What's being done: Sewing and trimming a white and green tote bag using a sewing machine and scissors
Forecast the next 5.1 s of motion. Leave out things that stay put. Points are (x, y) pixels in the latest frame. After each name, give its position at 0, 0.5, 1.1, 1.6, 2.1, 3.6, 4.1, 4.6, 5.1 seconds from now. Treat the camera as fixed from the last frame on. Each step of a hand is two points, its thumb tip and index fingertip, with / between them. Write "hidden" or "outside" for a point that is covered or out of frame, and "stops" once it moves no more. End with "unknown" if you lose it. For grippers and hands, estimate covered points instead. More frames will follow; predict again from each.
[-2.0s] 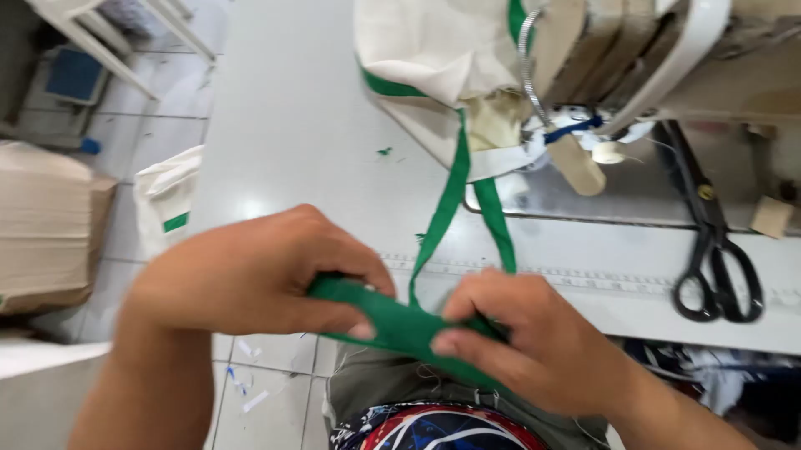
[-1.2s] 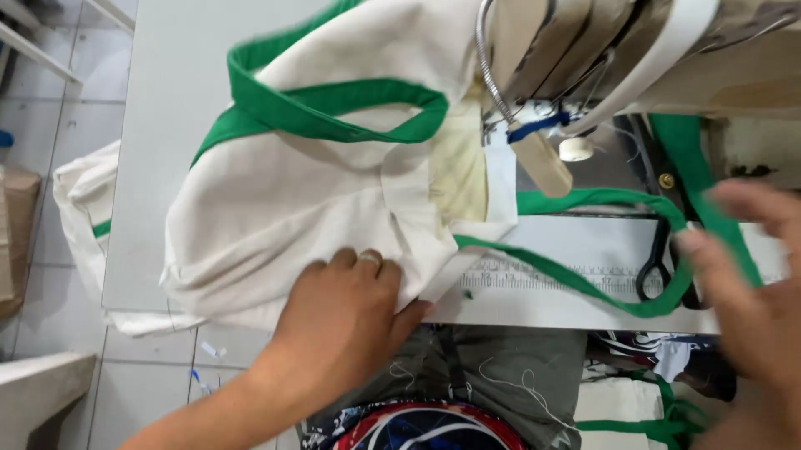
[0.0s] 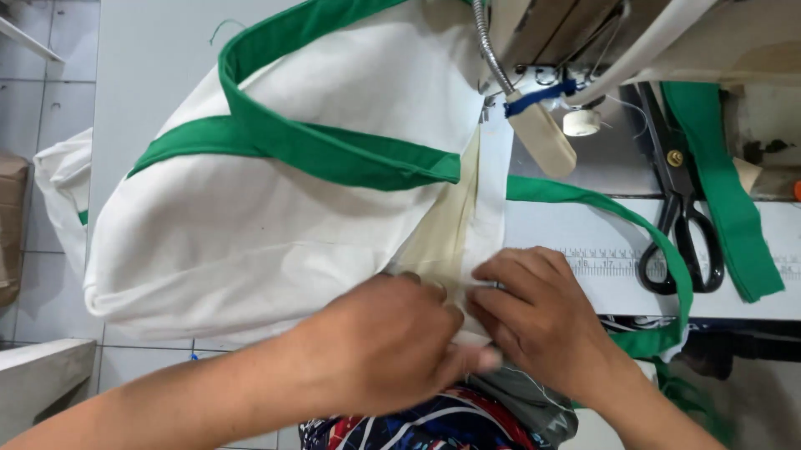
white tote bag with green handles: (300, 206) (298, 217) (298, 216) (312, 208) (294, 215) (302, 224) (306, 212) (316, 215) (299, 223)
black tailor scissors: (677, 175) (677, 175) (677, 175) (677, 175) (579, 231) (645, 132) (660, 187) stops
left hand: (486, 357)/(436, 342) (415, 281)/(436, 265) (429, 259)/(427, 271) (434, 262)/(434, 271) (426, 261)/(424, 272) (440, 342)/(414, 357) (487, 284)/(463, 270) (482, 303)/(471, 292) (476, 303)/(469, 315)
right hand: (474, 311)/(471, 301) (489, 241)/(493, 239) (574, 180)/(587, 188) (671, 165)/(689, 158) (610, 241)/(602, 227) (641, 147)/(654, 140) (527, 229)/(529, 220) (493, 263)/(498, 267) (471, 271)/(492, 261)

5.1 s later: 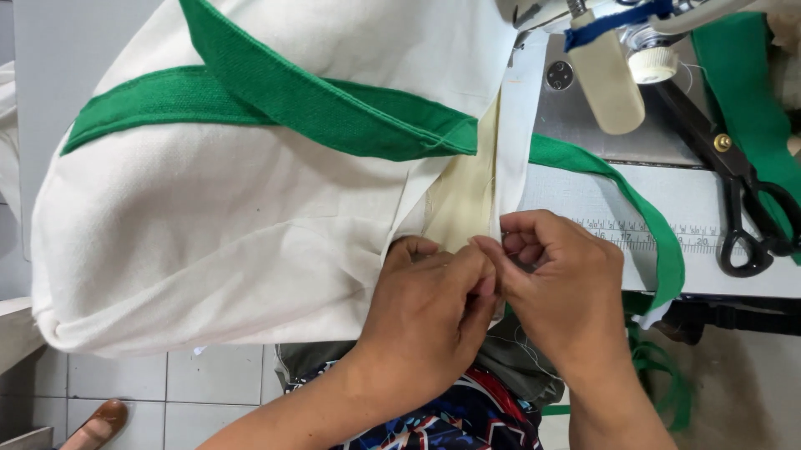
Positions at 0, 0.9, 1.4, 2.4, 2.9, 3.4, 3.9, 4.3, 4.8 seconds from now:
white tote bag with green handles: (282, 181) (274, 187) (269, 189) (284, 188) (283, 178) (317, 169) (305, 158) (333, 140) (330, 152)
green fabric strip: (753, 119) (753, 119) (753, 119) (753, 119) (753, 119) (753, 119) (753, 119) (750, 72) (576, 345)
left hand: (488, 281)/(481, 295) (458, 231)/(444, 242) (436, 248)/(458, 227) (482, 245)/(502, 211) (482, 263)/(491, 223) (489, 207)/(497, 137) (464, 225)/(504, 131) (481, 219)/(505, 130) (475, 201)/(504, 132)
right hand: (478, 243)/(503, 232) (508, 266)/(523, 227) (501, 277)/(489, 246) (495, 285)/(493, 278) (509, 195)/(507, 153) (510, 212)/(508, 166) (703, 122)/(707, 96) (740, 50)/(784, 19) (592, 345)/(593, 305)

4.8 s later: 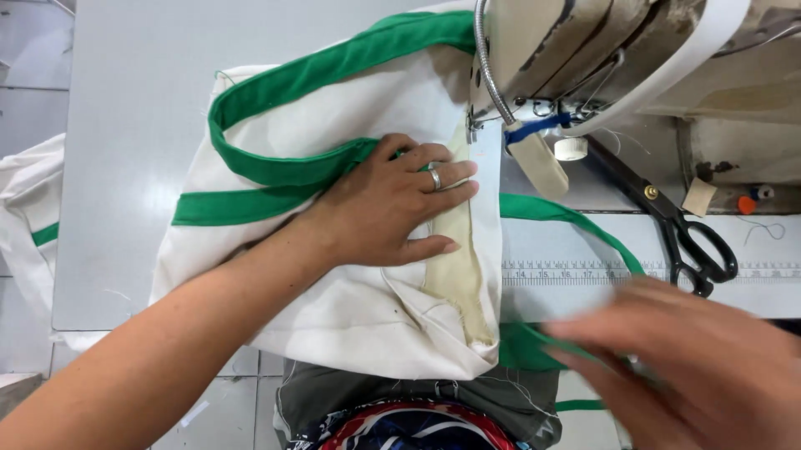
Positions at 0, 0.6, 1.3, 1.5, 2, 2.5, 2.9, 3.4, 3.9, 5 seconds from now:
white tote bag with green handles: (332, 212) (331, 201) (320, 203) (319, 207) (316, 217) (320, 201) (351, 207) (382, 171) (380, 172) (332, 205)
green fabric strip: (532, 347) (477, 286) (457, 250) (455, 253) (451, 259) (465, 259) (455, 275) (446, 236) (449, 234) (467, 252)
left hand: (454, 246)/(473, 189) (443, 216)/(469, 181) (441, 203)/(456, 187) (441, 206)/(456, 191) (439, 204)/(452, 194) (446, 201)/(462, 194) (457, 198)/(461, 191) (465, 196)/(475, 187) (466, 197)/(464, 192) (452, 197)/(459, 181)
right hand: (560, 359)/(555, 324) (461, 175)/(464, 177) (482, 217)/(480, 200) (481, 206)/(480, 195) (484, 210)/(485, 191) (486, 211)/(483, 187) (496, 215)/(495, 188) (514, 196)/(514, 171) (514, 198)/(516, 172) (497, 211)/(492, 185)

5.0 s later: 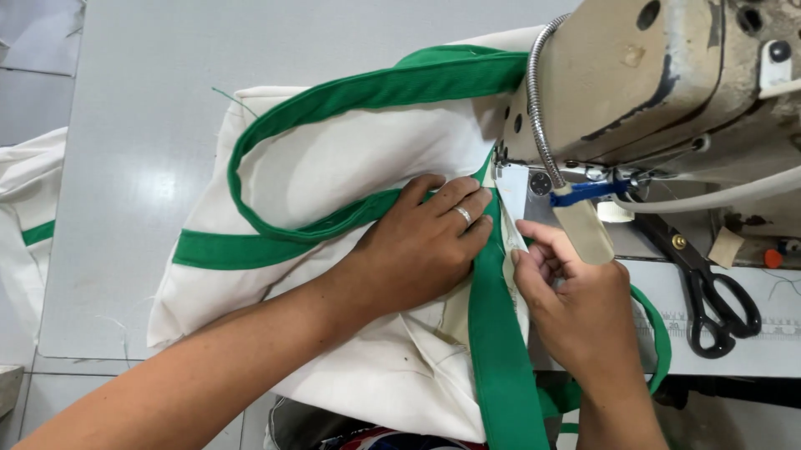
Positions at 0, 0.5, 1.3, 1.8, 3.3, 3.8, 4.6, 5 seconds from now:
left hand: (474, 238)/(482, 222) (480, 237)/(491, 223) (480, 237)/(489, 230) (482, 240)/(494, 226) (483, 255)/(503, 223) (479, 254)/(503, 221) stops
right hand: (521, 255)/(516, 227) (542, 248)/(531, 226) (510, 268)/(494, 242) (508, 269)/(493, 236) (510, 243)/(508, 217) (509, 243)/(508, 217) (513, 244)/(508, 215) (515, 247)/(512, 211)

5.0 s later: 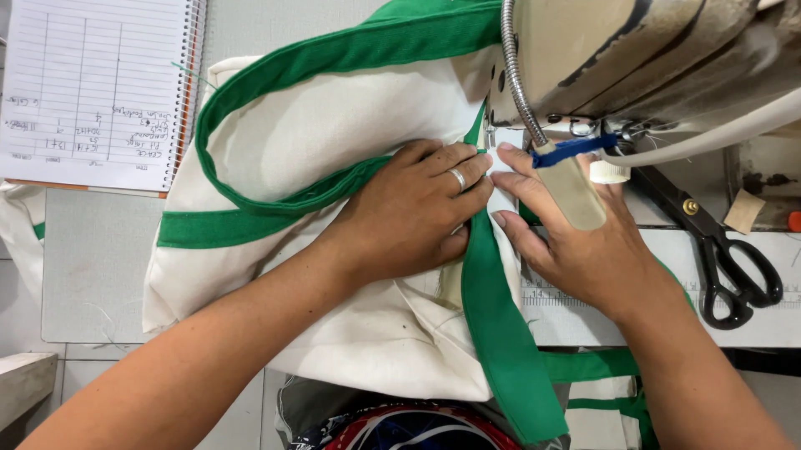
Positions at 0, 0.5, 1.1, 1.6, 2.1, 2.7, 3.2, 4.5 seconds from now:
white tote bag with green handles: (328, 206) (330, 205) (329, 200) (326, 206) (322, 210) (331, 280) (328, 265) (334, 249)
green fabric strip: (491, 294) (492, 290) (501, 287) (494, 287) (480, 281) (463, 279) (470, 287) (470, 292)
left hand: (464, 227)/(491, 182) (465, 226)/(493, 185) (476, 217)/(492, 186) (462, 242)/(490, 191) (468, 238)/(471, 230) (430, 302)/(487, 192) (473, 355)/(493, 194) (504, 252)/(494, 190)
right hand: (503, 215)/(498, 176) (504, 211)/(501, 171) (505, 205)/(504, 171) (560, 301)/(541, 266) (413, 358)/(404, 335) outside outside (512, 204)/(502, 177)

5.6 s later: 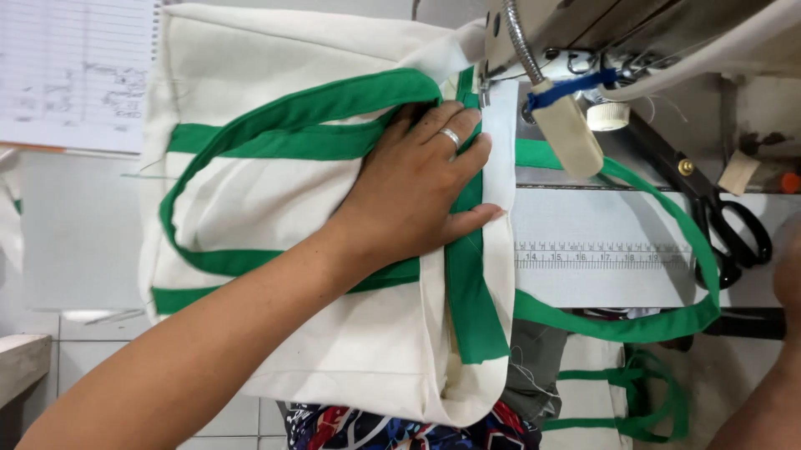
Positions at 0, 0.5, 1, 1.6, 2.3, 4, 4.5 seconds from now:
white tote bag with green handles: (325, 212) (368, 186) stops
green fabric strip: (466, 244) (388, 322) stops
spiral notebook: (91, 46) (91, 46) outside outside outside outside hidden
left hand: (497, 212)/(483, 143) outside outside unknown

